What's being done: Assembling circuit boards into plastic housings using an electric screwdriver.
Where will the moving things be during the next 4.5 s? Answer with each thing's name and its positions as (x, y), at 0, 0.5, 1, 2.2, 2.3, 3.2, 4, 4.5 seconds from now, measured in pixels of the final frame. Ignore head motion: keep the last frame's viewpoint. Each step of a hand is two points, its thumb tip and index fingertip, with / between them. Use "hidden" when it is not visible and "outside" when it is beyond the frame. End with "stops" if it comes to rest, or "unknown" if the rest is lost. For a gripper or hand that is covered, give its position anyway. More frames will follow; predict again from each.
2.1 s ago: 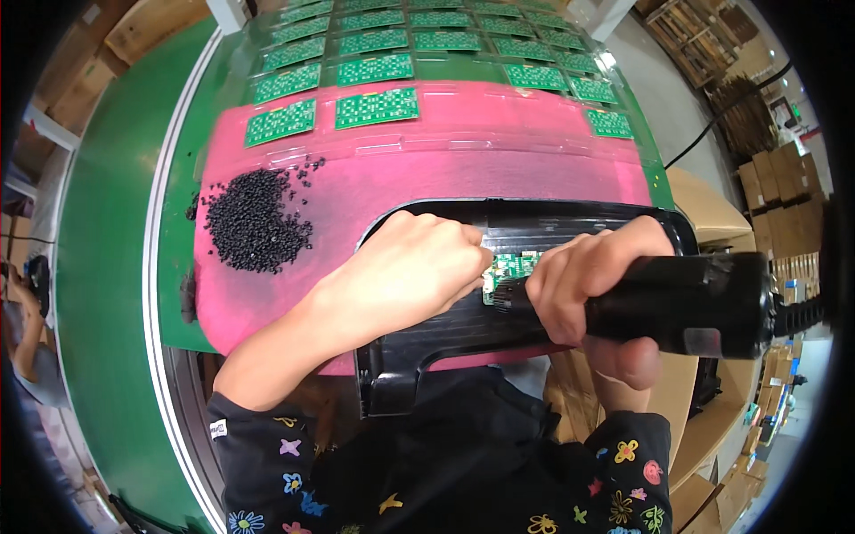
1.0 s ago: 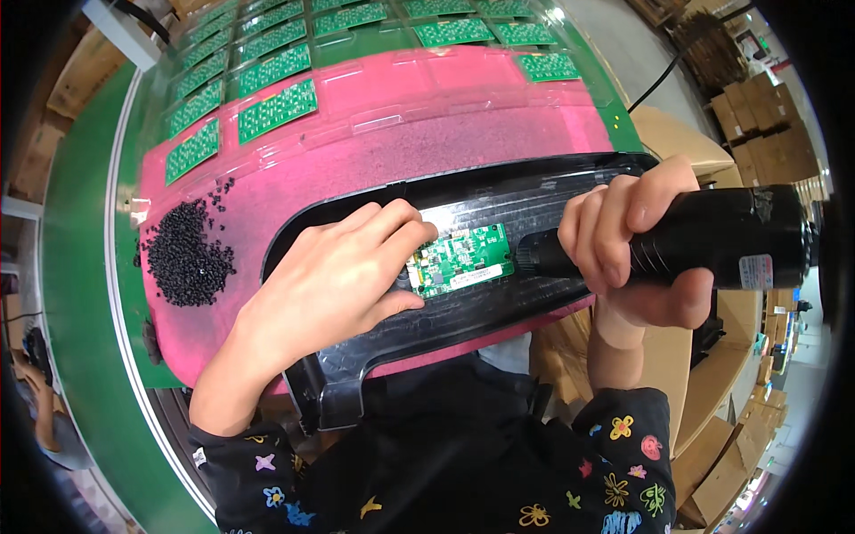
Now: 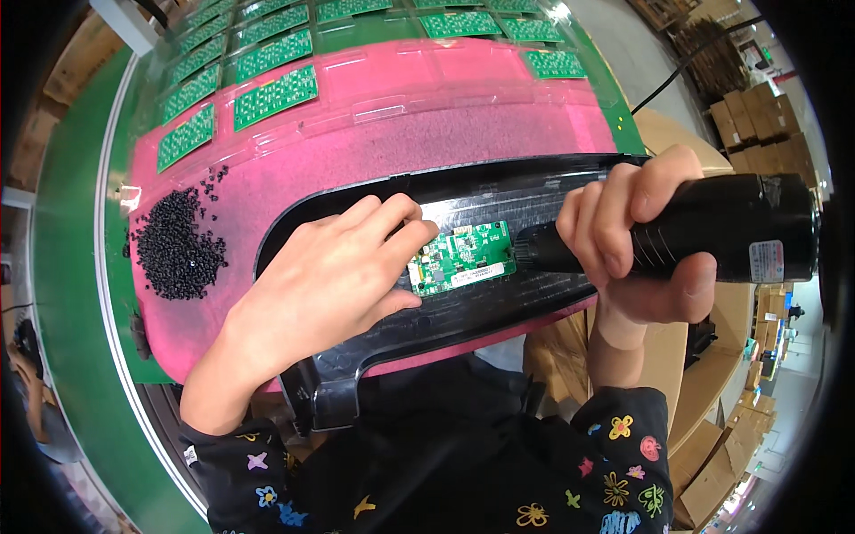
black electric screwdriver: (657, 235) (667, 246) (662, 215) (558, 84) stops
black plastic housing: (461, 280) (467, 279) (462, 278) hidden hidden (52, 378) stops
green circuit board: (461, 258) (466, 259) (53, 377) stops
black plastic housing: hidden hidden hidden (635, 278) (630, 276) (762, 171) (436, 223) (436, 243)
green circuit board: (460, 24) (460, 24) (460, 24) (460, 24) (460, 24) (460, 24) (460, 24) outside
left hand: (399, 302)/(423, 239) (403, 302)/(428, 241) (393, 226)/(406, 184) (61, 339)/(63, 323) (57, 354)/(59, 333) (88, 235)/(88, 202) (334, 160)/(330, 144) (356, 171)/(343, 137)
right hand: (731, 269)/(646, 186) (744, 276)/(667, 191) (732, 227)/(642, 161) (629, 275)/(639, 277) (617, 270)/(626, 272) (809, 271)/(804, 257) (514, 43)/outside (458, 8)/outside

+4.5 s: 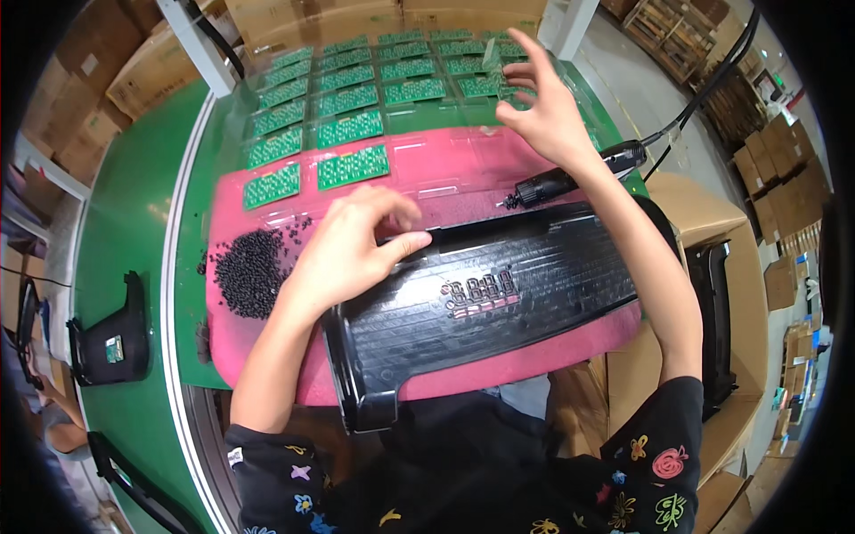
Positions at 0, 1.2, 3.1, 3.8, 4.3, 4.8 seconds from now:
black electric screwdriver: (577, 175) (577, 175) (586, 147) (579, 201) (580, 183) (562, 172)
black plastic housing: (484, 299) (491, 309) (476, 280) stops
green circuit board: (490, 55) (482, 294) (473, 266) stops
left hand: (426, 242)/(416, 215) (433, 327)/(437, 278) (375, 209)/(375, 198) (454, 257)/(452, 239) (451, 254)/(457, 231) (444, 246)/(448, 227)
right hand: (502, 111)/(509, 43) (529, 313)/(516, 261) (615, 98)/(579, 87) (696, 179)/(646, 144) (692, 194)/(638, 140) (679, 187)/(620, 131)

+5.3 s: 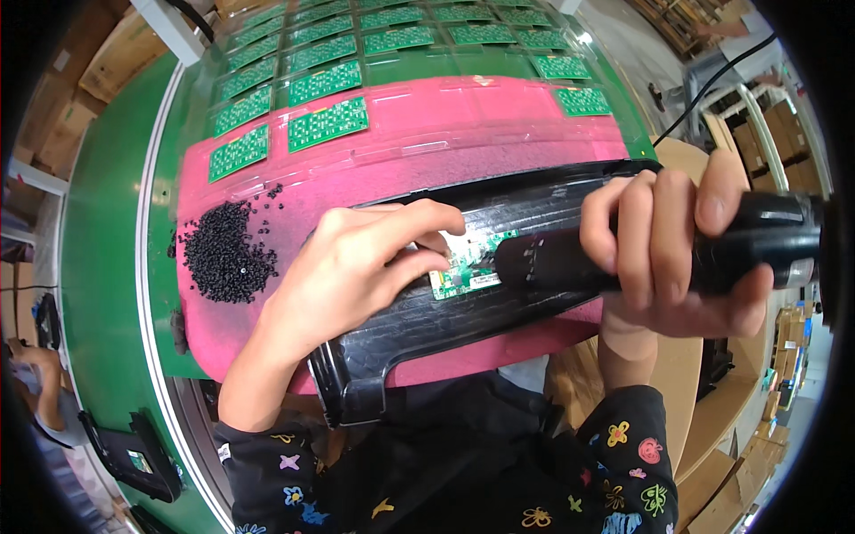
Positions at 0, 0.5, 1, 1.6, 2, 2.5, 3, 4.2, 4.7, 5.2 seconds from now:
black electric screwdriver: (648, 251) (652, 193) (630, 192) (625, 260) (610, 234) (583, 225) (550, 250) (607, 406) (624, 416) (592, 368)
black plastic housing: (474, 280) (487, 285) (477, 290) (470, 307) (470, 307) (470, 307) (468, 317) (478, 327) (478, 327) (474, 320)
green circuit board: (472, 264) (485, 270) (477, 272) (478, 287) stops
left hand: (443, 267)/(441, 236) (441, 297)/(430, 276) (429, 310)/(417, 293) (463, 289)/(445, 275) (450, 276)/(439, 257) (392, 215)/(381, 215) (406, 260)/(403, 242) (437, 328)/(442, 308) (441, 327)/(440, 308) (436, 264)/(408, 278)
right hand: (767, 286)/(710, 200) (673, 190)/(616, 150) (624, 197)/(575, 162) (795, 250)/(735, 194) (763, 189)/(683, 146) (635, 181)/(544, 163) (515, 288)/(477, 225) (722, 497)/(718, 402) (717, 497)/(712, 404) (595, 421)/(549, 317)

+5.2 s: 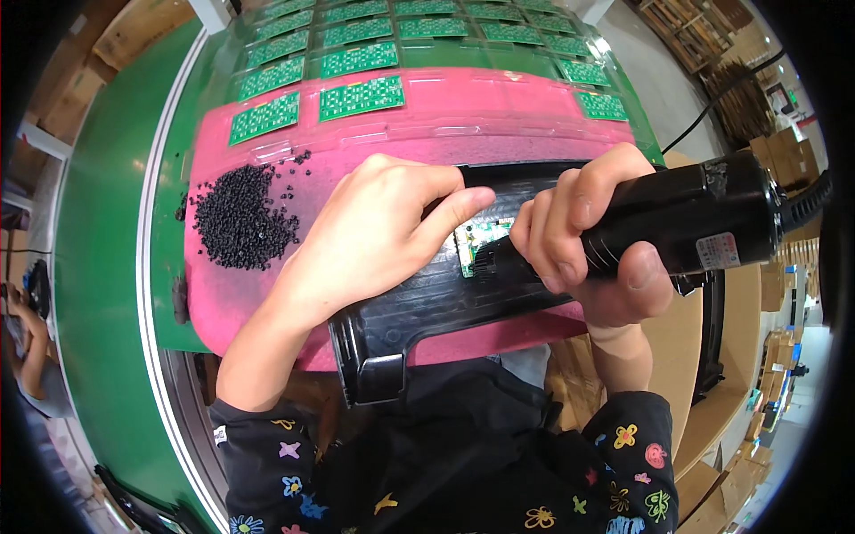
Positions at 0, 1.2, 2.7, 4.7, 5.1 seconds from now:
black electric screwdriver: (628, 224) (659, 274) (671, 213) (585, 127) (585, 127)
black plastic housing: (497, 267) (104, 386) stops
black plastic housing: hidden hidden hidden (639, 311) (760, 314)
left hand: (468, 197)/(439, 212) (485, 257)/(486, 241) (422, 161)/(416, 129) (75, 243)/(80, 220) unknown
right hand: (645, 254)/(582, 199) (778, 365)/(758, 251) (695, 223)/(643, 186) (642, 305)/(643, 309) (794, 355)/(786, 352)

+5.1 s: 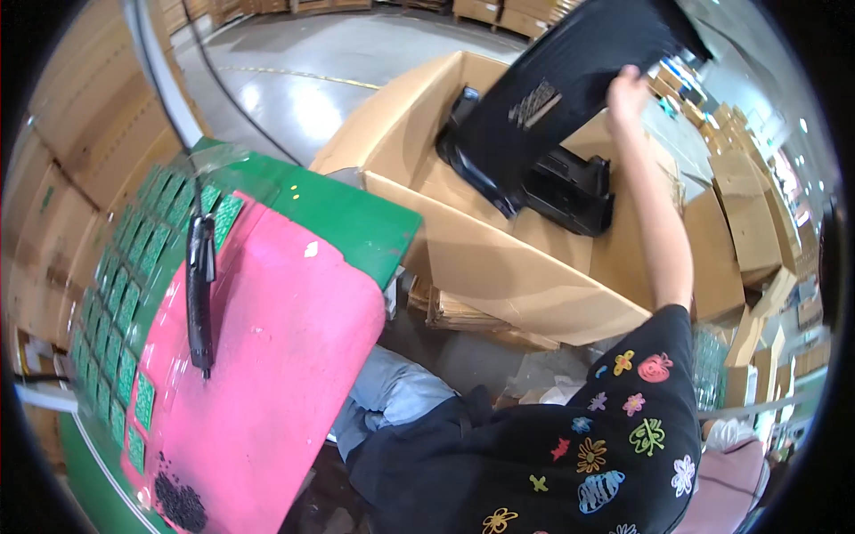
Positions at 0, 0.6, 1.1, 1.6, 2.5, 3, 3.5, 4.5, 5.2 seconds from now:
black electric screwdriver: (200, 291) (200, 291) (200, 291) (200, 291) (200, 291) (200, 291) (200, 291) (185, 347) (193, 366)
black plastic housing: (554, 96) (294, 392) (257, 408) (250, 414) (259, 413) (257, 414) (241, 419) stops
green circuit board: (143, 400) (143, 400) (143, 400) (102, 390) (241, 411) (239, 414) (215, 422) stops
right hand: (624, 63)/(617, 73) (382, 292)/(377, 287) (166, 387)/(140, 383) (119, 399)/(80, 347) (280, 389)/(240, 363) (283, 388)/(242, 368) (222, 234)/(207, 210) (111, 324)/(104, 324) (134, 391)/(117, 366)

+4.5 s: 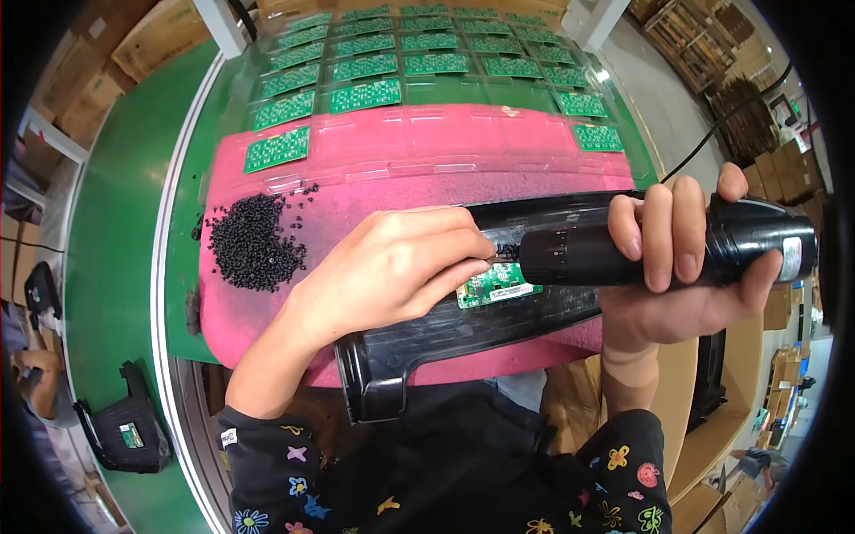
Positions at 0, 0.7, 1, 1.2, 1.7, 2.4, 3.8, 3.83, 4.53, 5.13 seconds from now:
black electric screwdriver: (655, 250) (658, 283) (657, 241) (662, 218) (651, 200) (635, 197) (665, 230) (655, 225) (578, 187) (648, 290)
left hand: (477, 269)/(478, 254) (471, 278)/(480, 260) (461, 256)/(467, 244) (465, 245)/(462, 234) (455, 286)/(452, 276) (450, 285)/(450, 279) (465, 254)/(466, 242) (464, 245)/(462, 236) (430, 246)/(421, 237) (477, 295)/(474, 277)
right hand: (780, 251)/(731, 171) (757, 330)/(701, 212) (765, 236)/(684, 169) (721, 213)/(650, 171) (668, 177)/(611, 157) (645, 190)/(591, 154) (757, 234)/(673, 167) (748, 224)/(661, 164) (532, 213)/(492, 171) (780, 323)/(737, 247)

